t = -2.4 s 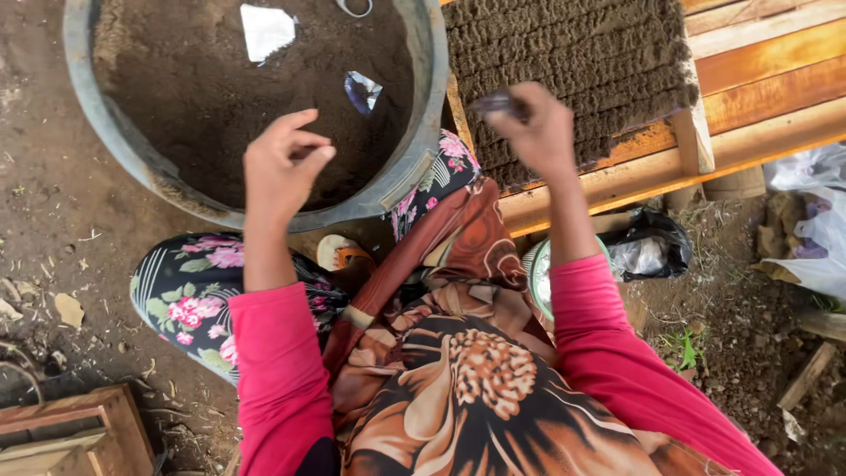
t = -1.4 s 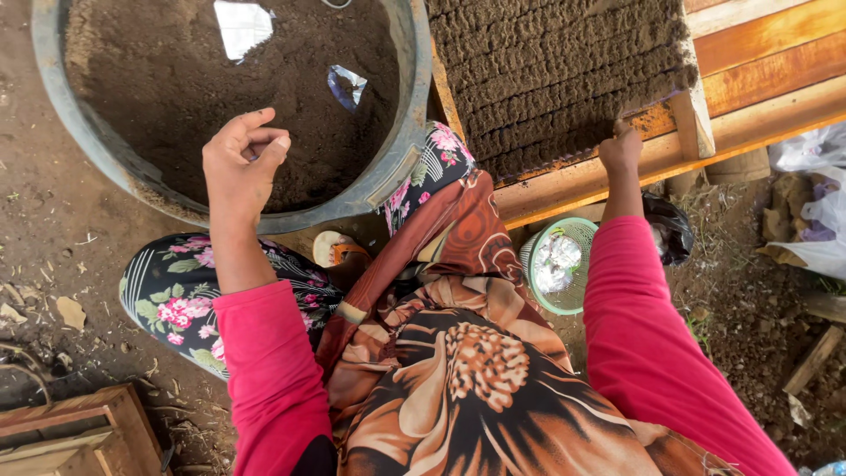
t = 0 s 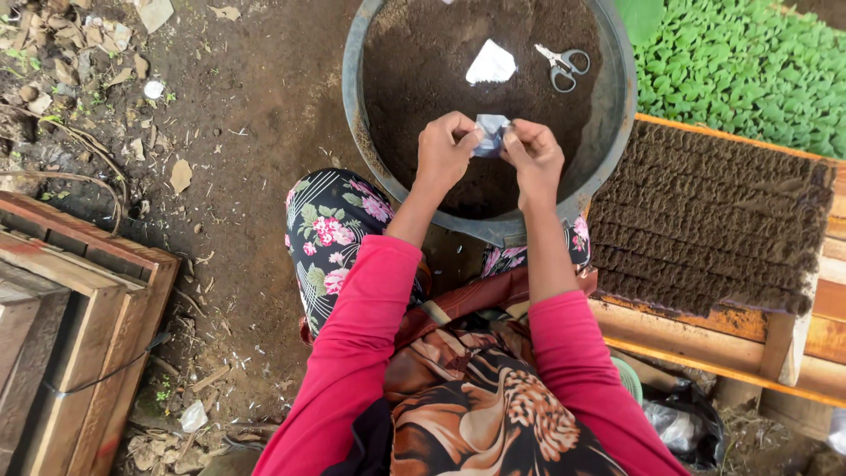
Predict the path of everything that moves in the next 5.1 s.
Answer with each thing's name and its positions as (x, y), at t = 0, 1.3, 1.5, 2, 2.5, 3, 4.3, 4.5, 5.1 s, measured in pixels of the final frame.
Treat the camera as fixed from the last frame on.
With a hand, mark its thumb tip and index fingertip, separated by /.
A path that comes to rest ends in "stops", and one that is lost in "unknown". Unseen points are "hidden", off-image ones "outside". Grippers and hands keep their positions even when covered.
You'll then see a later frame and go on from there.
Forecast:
small plastic seedling bag: (490, 134) (475, 139) (475, 142) (478, 147) (480, 152) (499, 157) (716, 309) hidden hidden
small plastic seedling bag: hidden hidden hidden hidden hidden hidden (445, 144) (444, 143) (501, 120)
left hand: (475, 131)/(474, 132) (468, 152)/(468, 136) (479, 162)/(467, 155) (477, 160)/(464, 157) (469, 154)/(477, 138) (503, 180)/(502, 157) (433, 156)/(433, 150) (442, 158)/(426, 140) (473, 116)/(480, 125)
right hand: (507, 135)/(514, 126) (520, 99)/(505, 107) (534, 84)/(512, 82) (517, 97)/(503, 100) (495, 164)/(495, 168) (518, 172)/(516, 136) (719, 316)/(721, 303) (729, 276)/(754, 275) (539, 145)/(538, 140)

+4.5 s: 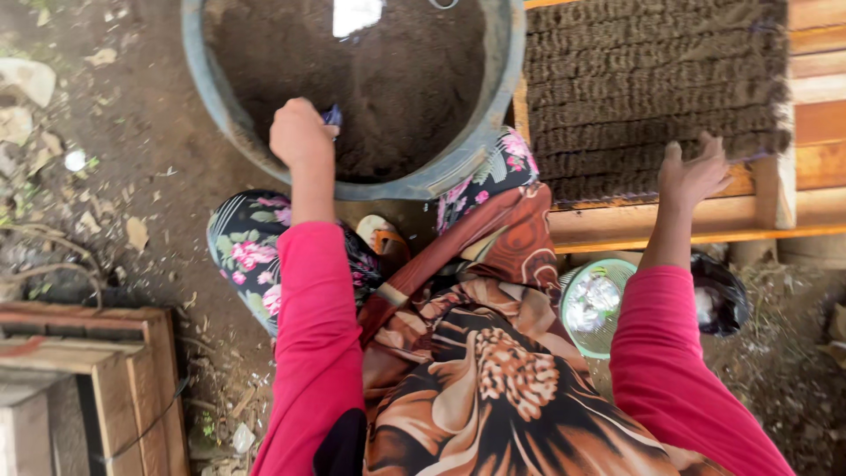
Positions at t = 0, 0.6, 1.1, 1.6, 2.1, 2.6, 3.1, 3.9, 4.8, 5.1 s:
small plastic seedling bag: (330, 119) (345, 81) (346, 88) (345, 100) (344, 109) (352, 111) (359, 113) (372, 114) (712, 179) (693, 179)
left hand: (335, 135)/(311, 124) (319, 87)/(322, 95) (334, 88)/(335, 92) (338, 105)/(332, 106) (336, 114)/(335, 114) (363, 125)/(355, 119) (347, 122)/(350, 118) (388, 140)/(376, 87) (315, 123)/(314, 117) (321, 127)/(317, 120)
right hand: (673, 146)/(699, 136) (382, 95)/(378, 91) (364, 100)/(363, 103) (370, 102)/(394, 109) (386, 49)/(361, 52) (366, 26)/(368, 12) (375, 124)/(370, 125) (372, 135)/(362, 77) (704, 185)/(719, 181) (689, 184)/(694, 176)

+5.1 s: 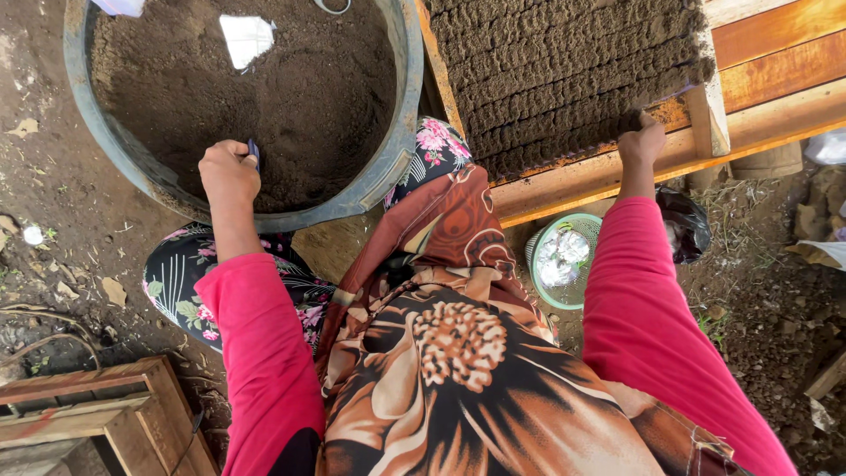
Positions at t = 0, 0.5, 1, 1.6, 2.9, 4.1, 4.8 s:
small plastic seedling bag: (252, 155) (251, 155) (237, 158) (228, 162) hidden (259, 164) (369, 127)
left hand: (250, 159)/(244, 153) (257, 156)/(225, 157) (235, 152)/(239, 155) (240, 149)/(236, 162) (284, 152)/(266, 151) (285, 177)/(266, 143) (305, 155)/(297, 144)
right hand: (629, 128)/(633, 118) (534, 65)/(550, 46) (263, 146)/(256, 118) (244, 164)/(239, 146) (237, 66)/(216, 83) (279, 148)/(271, 159) (377, 140)/(372, 124)

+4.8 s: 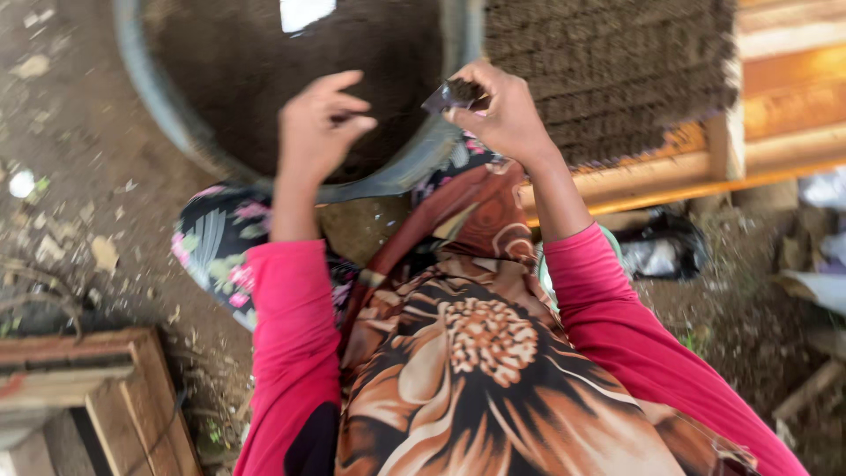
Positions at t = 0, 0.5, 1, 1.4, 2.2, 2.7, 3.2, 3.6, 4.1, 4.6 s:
small plastic seedling bag: (453, 97) (694, 135) (669, 133) (661, 134) (668, 132) hidden hidden hidden hidden hidden
left hand: (370, 120)/(365, 108) (286, 126)/(277, 113) (295, 123)/(288, 119) (295, 121)/(287, 117) (290, 105)/(287, 119) (289, 116)/(293, 120) (288, 115)/(290, 117) (287, 117)/(287, 119) (294, 119)/(291, 119) (272, 128)/(281, 126)
right hand: (451, 113)/(451, 95) (685, 138)/(706, 137) (658, 143)/(664, 128) (661, 146)/(659, 133) (623, 145)/(628, 159) (555, 149)/(543, 156) (589, 156)/(588, 168) (693, 125)/(693, 129) (673, 118)/(671, 122) (625, 14)/outside

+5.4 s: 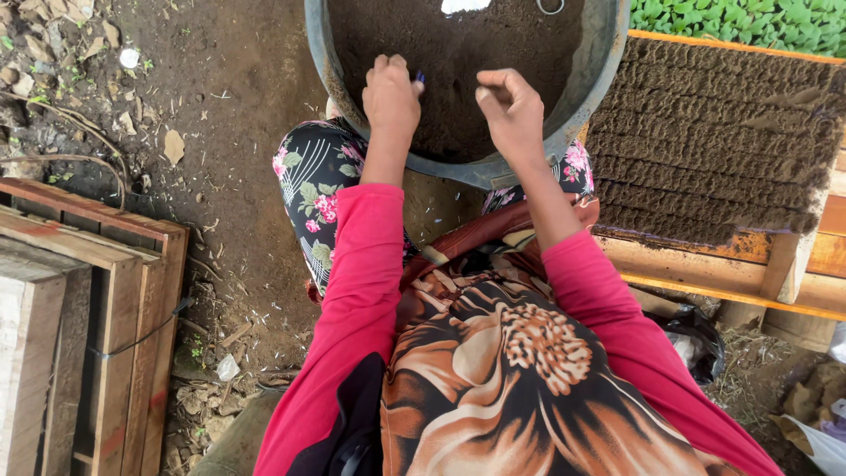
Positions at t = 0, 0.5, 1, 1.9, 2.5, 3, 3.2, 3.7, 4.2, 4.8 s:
small plastic seedling bag: (419, 81) (417, 80) (465, 76) (449, 88) (457, 97) (463, 103) (463, 101) (540, 119) (759, 221) (734, 236)
left hand: (411, 87)/(402, 79) (398, 92)/(407, 92) (459, 76)/(460, 91) (443, 101)/(440, 87) (453, 111)/(443, 107) (450, 109)/(448, 102) (449, 112)/(456, 76) (542, 143)/(552, 73) (508, 111)/(513, 80) (495, 96)/(506, 79)
right hand: (481, 92)/(477, 80) (652, 344)/(717, 346) (465, 96)/(468, 95) (496, 43)/(475, 37) (502, 22)/(482, 29) (481, 115)/(471, 115) (481, 107)/(476, 110) (551, 141)/(551, 93) (744, 224)/(763, 220) (735, 244)/(732, 237)

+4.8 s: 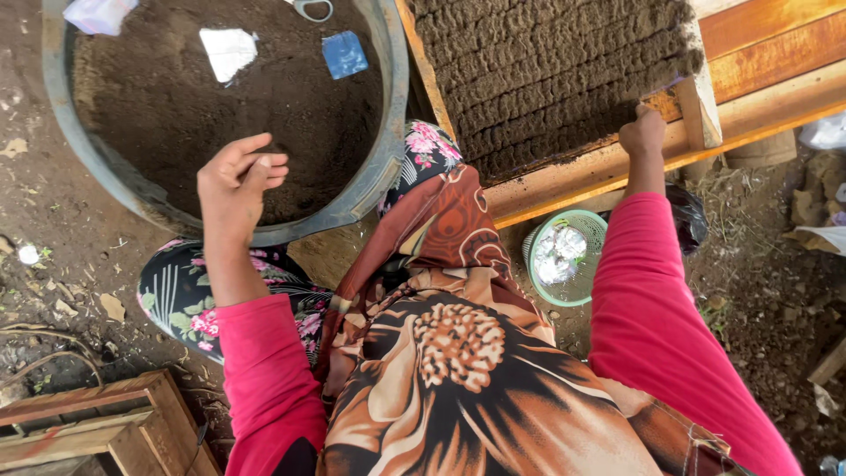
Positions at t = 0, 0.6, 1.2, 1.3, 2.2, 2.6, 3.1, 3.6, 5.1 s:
small blue plastic seedling bag: (344, 54) (327, 58) (110, 91) (110, 91) (104, 140) (129, 136) (135, 133) (131, 150) (177, 159)
left hand: (269, 160)/(271, 138) (228, 152)/(240, 107) (271, 125)/(235, 99) (258, 123)/(232, 108) (166, 131)/(146, 117) (167, 133)/(138, 116) (167, 131)/(138, 116) (194, 125)/(190, 134) (220, 122)/(217, 144)
right hand: (635, 121)/(630, 114) (349, 38)/(341, 38) (281, 86)/(286, 90) (270, 93)/(275, 96) (201, 130)/(194, 130) (210, 128)/(205, 117) (216, 124)/(209, 118) (215, 152)/(195, 137) (226, 129)/(232, 99)

